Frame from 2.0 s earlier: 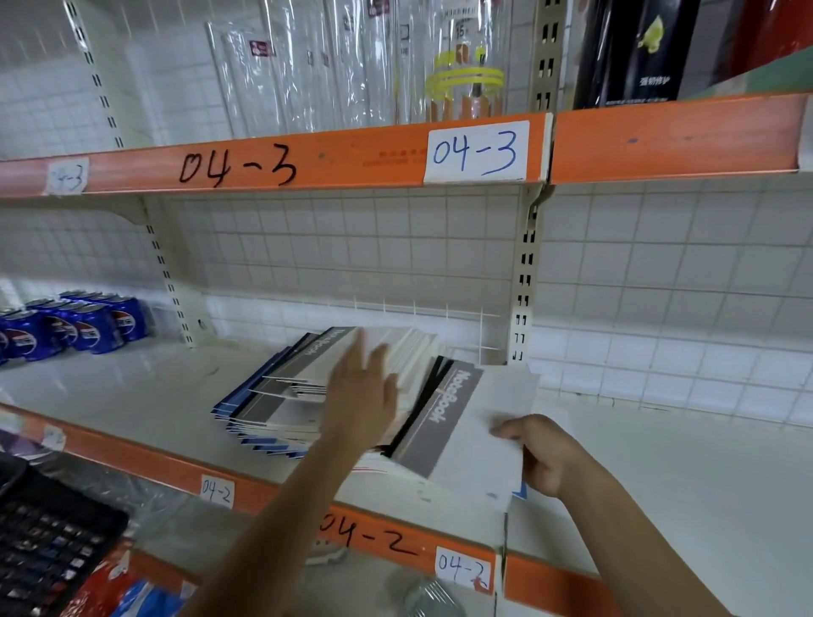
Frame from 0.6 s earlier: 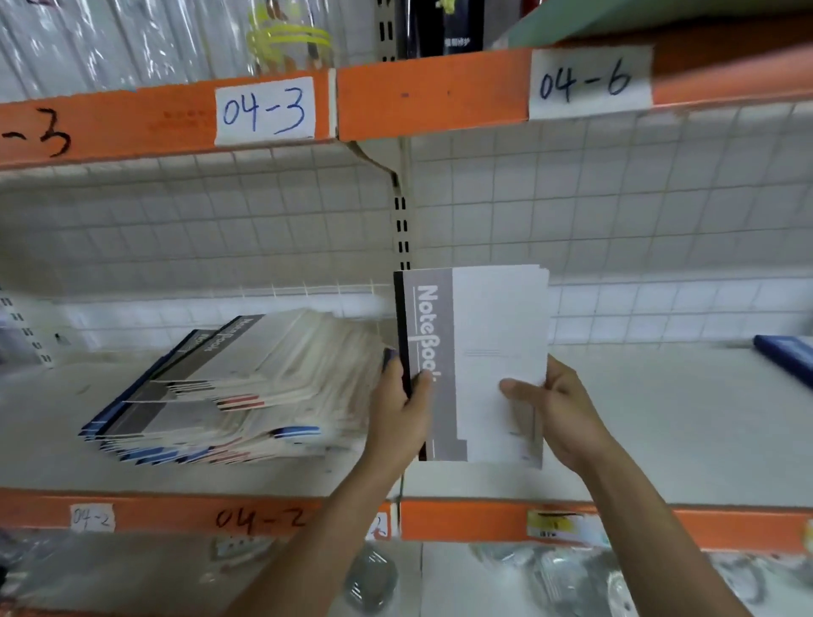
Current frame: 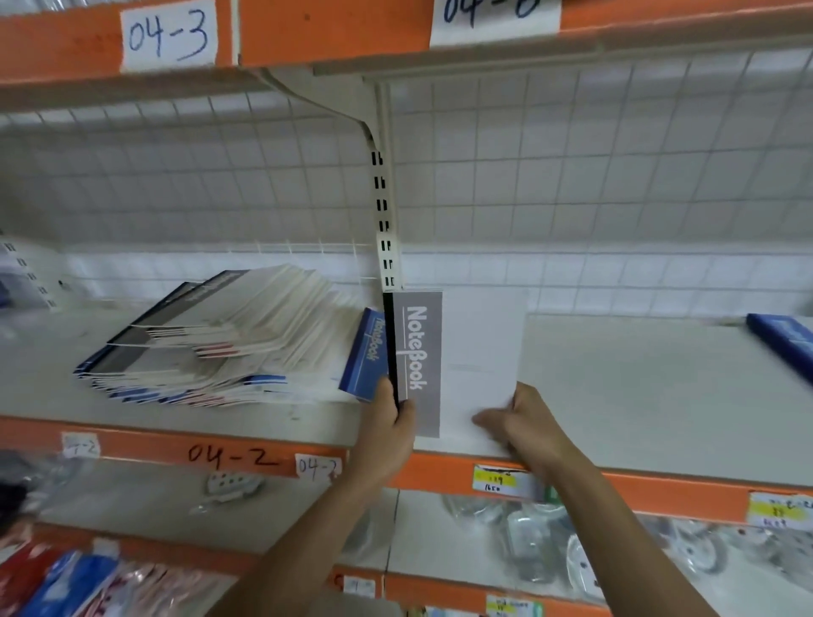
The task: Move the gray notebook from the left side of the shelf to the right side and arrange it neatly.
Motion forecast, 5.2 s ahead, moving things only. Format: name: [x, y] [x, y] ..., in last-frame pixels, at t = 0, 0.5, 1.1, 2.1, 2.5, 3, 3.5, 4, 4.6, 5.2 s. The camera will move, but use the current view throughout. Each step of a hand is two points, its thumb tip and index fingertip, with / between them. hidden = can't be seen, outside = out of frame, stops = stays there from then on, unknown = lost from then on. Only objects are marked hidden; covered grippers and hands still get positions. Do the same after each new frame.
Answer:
bunch of gray and white notebooks: [455, 365] [481, 345] [609, 340] [660, 361] [657, 364] [644, 348] stops
bunch of gray and white notebooks: [216, 299] [216, 299] [216, 299] [216, 299] [216, 299] [216, 299] [216, 299] [216, 299] [346, 338] [343, 329]
left hand: [409, 396]/[417, 388] [430, 378]/[431, 368] [585, 357]/[581, 340] [707, 413]/[650, 373] [684, 414]/[641, 377] [601, 347]/[569, 328] [404, 339]/[394, 296] [261, 336]/[233, 295] [251, 327]/[238, 283] [317, 335]/[327, 334]
right hand: [478, 416]/[471, 400] [497, 409]/[495, 365] [646, 404]/[672, 356] [712, 405]/[721, 369] [712, 410]/[720, 373] [625, 350]/[623, 318] [415, 349]/[420, 313] [294, 351]/[305, 346] [362, 342]/[347, 323] [346, 306]/[338, 317]

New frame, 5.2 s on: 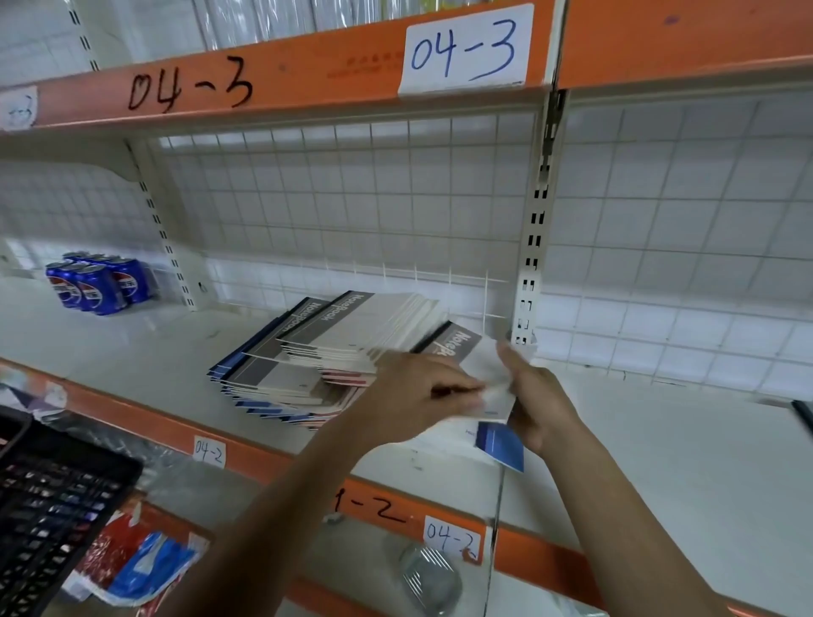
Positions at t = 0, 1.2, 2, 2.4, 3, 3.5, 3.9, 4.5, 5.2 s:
bunch of gray and white notebooks: [465, 369] [607, 384] [697, 411] [754, 384] outside outside outside outside outside
left hand: [477, 388]/[480, 386] [540, 356]/[534, 329] [650, 437]/[652, 425] [713, 424]/[702, 392] outside outside outside outside [776, 453]/[744, 401]
right hand: [495, 353]/[480, 362] [645, 404]/[640, 367] [749, 492]/[736, 445] outside outside outside outside outside [774, 470]/[776, 421]

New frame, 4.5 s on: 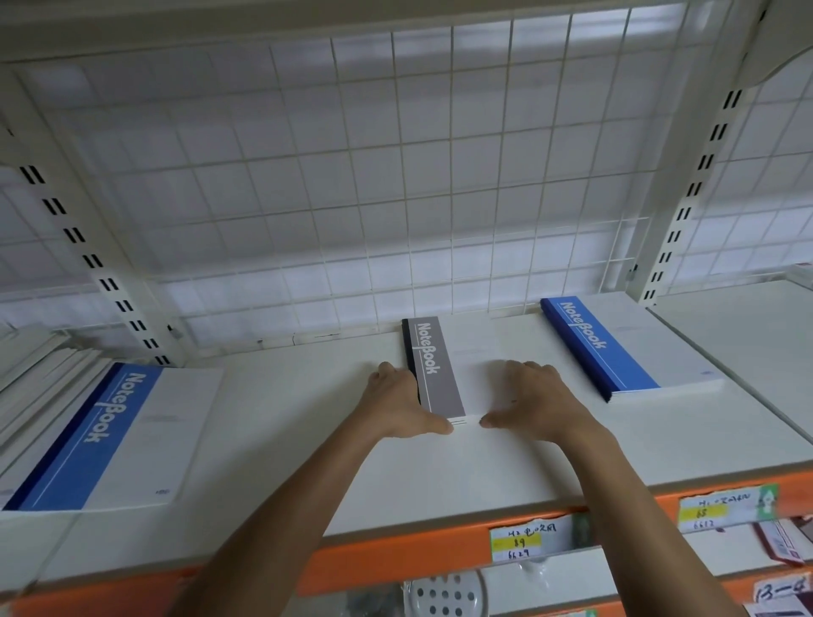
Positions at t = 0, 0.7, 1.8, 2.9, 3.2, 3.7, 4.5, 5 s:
bunch of gray and white notebooks: [460, 369] [441, 356] stops
bunch of gray and white notebooks: outside outside outside [92, 445] [82, 429] [230, 364] [312, 353] [385, 329]
left hand: [453, 427]/[427, 389] [310, 395]/[298, 353] outside outside outside [79, 396]/[92, 383] [222, 424]/[226, 419] [316, 382]/[317, 360]
right hand: [477, 414]/[499, 376] [309, 410]/[325, 362] outside [38, 468]/[13, 455] [28, 413]/[20, 434] [180, 412]/[166, 383] [317, 420]/[317, 397] [377, 415]/[411, 354]

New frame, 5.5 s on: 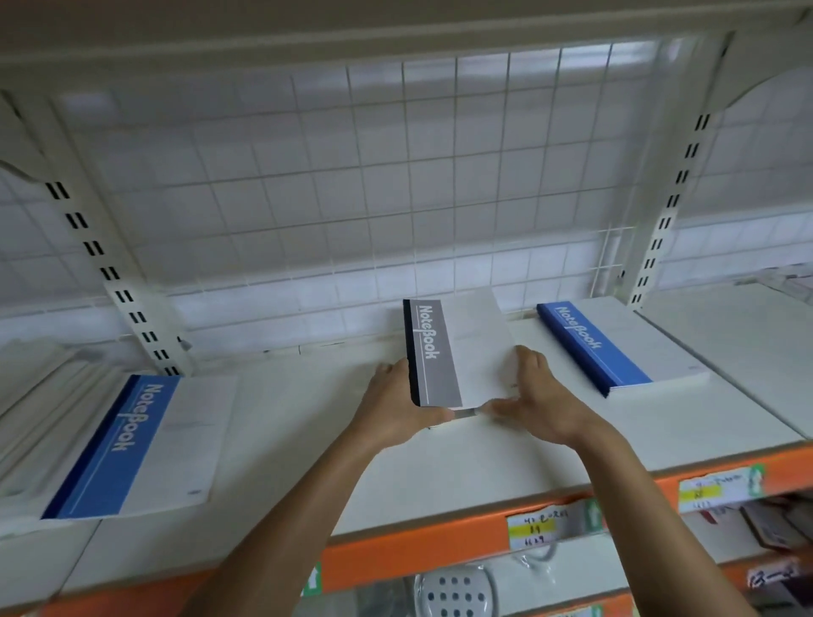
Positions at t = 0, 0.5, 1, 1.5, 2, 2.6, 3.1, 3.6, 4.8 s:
bunch of gray and white notebooks: [462, 351] [464, 365] [463, 369] [470, 370] [470, 370] [451, 359] stops
bunch of gray and white notebooks: outside outside outside outside outside outside outside outside [55, 468]
left hand: [461, 412]/[445, 376] [462, 416]/[435, 382] [459, 425]/[433, 391] [461, 350]/[433, 375] [439, 351]/[413, 370] [307, 386]/[302, 359] [23, 425]/outside outside outside
right hand: [479, 400]/[502, 355] [490, 404]/[508, 358] [490, 415]/[511, 380] [485, 347]/[504, 357] [488, 352]/[508, 361] [316, 394]/[325, 371] [104, 451]/[124, 419] outside [64, 455]/[39, 457]

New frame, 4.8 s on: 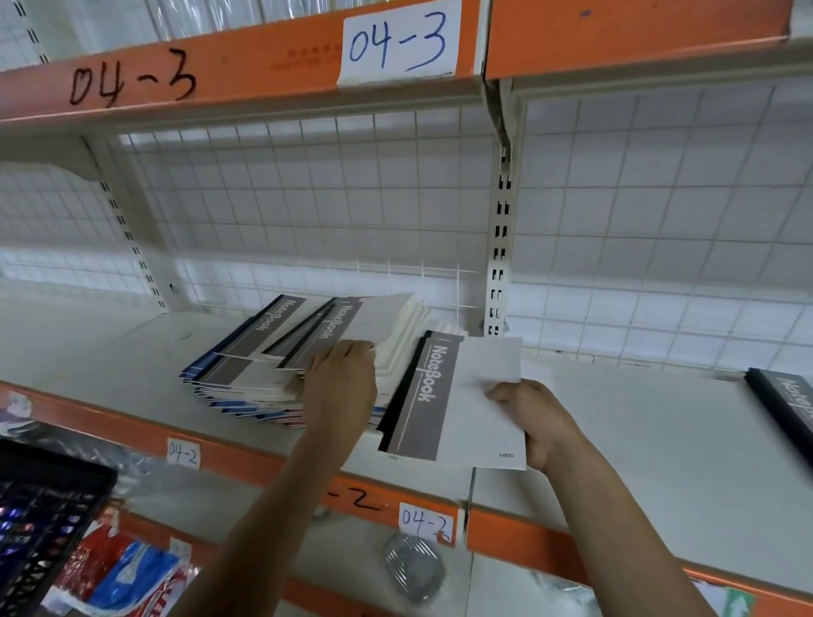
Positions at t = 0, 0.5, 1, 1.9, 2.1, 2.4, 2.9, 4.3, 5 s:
bunch of gray and white notebooks: [457, 399] [528, 389] [667, 374] [737, 368] [792, 389] outside outside outside [794, 408]
left hand: [358, 369]/[364, 365] [486, 356]/[465, 318] [616, 373]/[621, 368] [709, 400]/[708, 359] outside outside outside outside [705, 409]/[668, 359]
right hand: [488, 393]/[474, 389] [553, 392]/[540, 372] [720, 400]/[719, 365] [788, 449]/outside outside outside outside outside [718, 424]/[713, 379]

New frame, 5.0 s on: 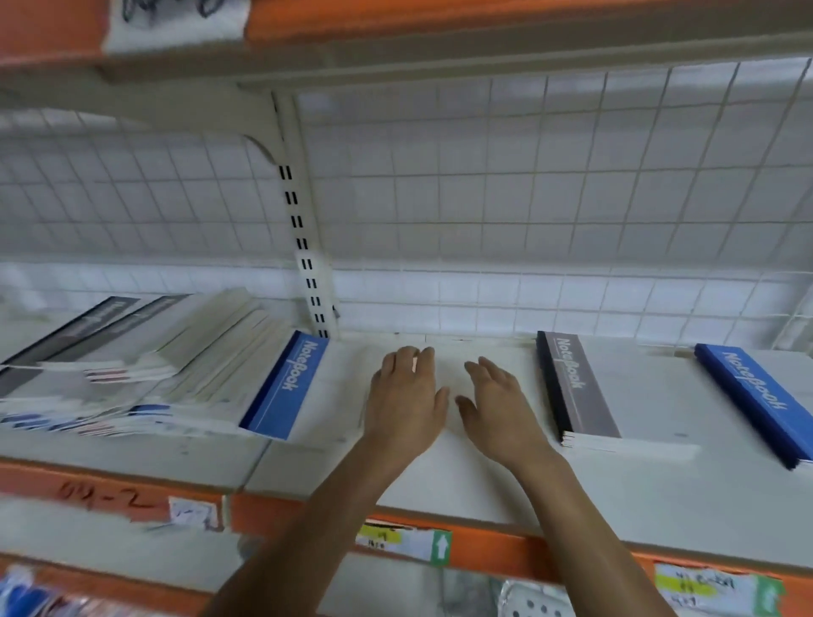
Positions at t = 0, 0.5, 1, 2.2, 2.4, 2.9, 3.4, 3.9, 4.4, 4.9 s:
bunch of gray and white notebooks: [140, 328] [140, 328] [140, 328] [282, 382] [284, 381] [289, 388] [298, 390] [365, 361] [455, 359] [452, 371]
left hand: [447, 376]/[427, 334] [271, 374]/[250, 331] [130, 378]/[129, 341] [130, 366]/[151, 356] [156, 358]/[182, 351] [129, 377]/[134, 313] [204, 384]/[211, 379] [267, 345]/[265, 329] [364, 362]/[372, 350] [383, 401]/[387, 390]
right hand: [457, 389]/[466, 348] [305, 397]/[318, 362] [238, 389]/[254, 357] [264, 391]/[242, 374] [262, 378]/[239, 373] [261, 388]/[242, 380] [271, 377]/[246, 380] [340, 385]/[330, 360] [451, 396]/[446, 361] [452, 437]/[451, 402]

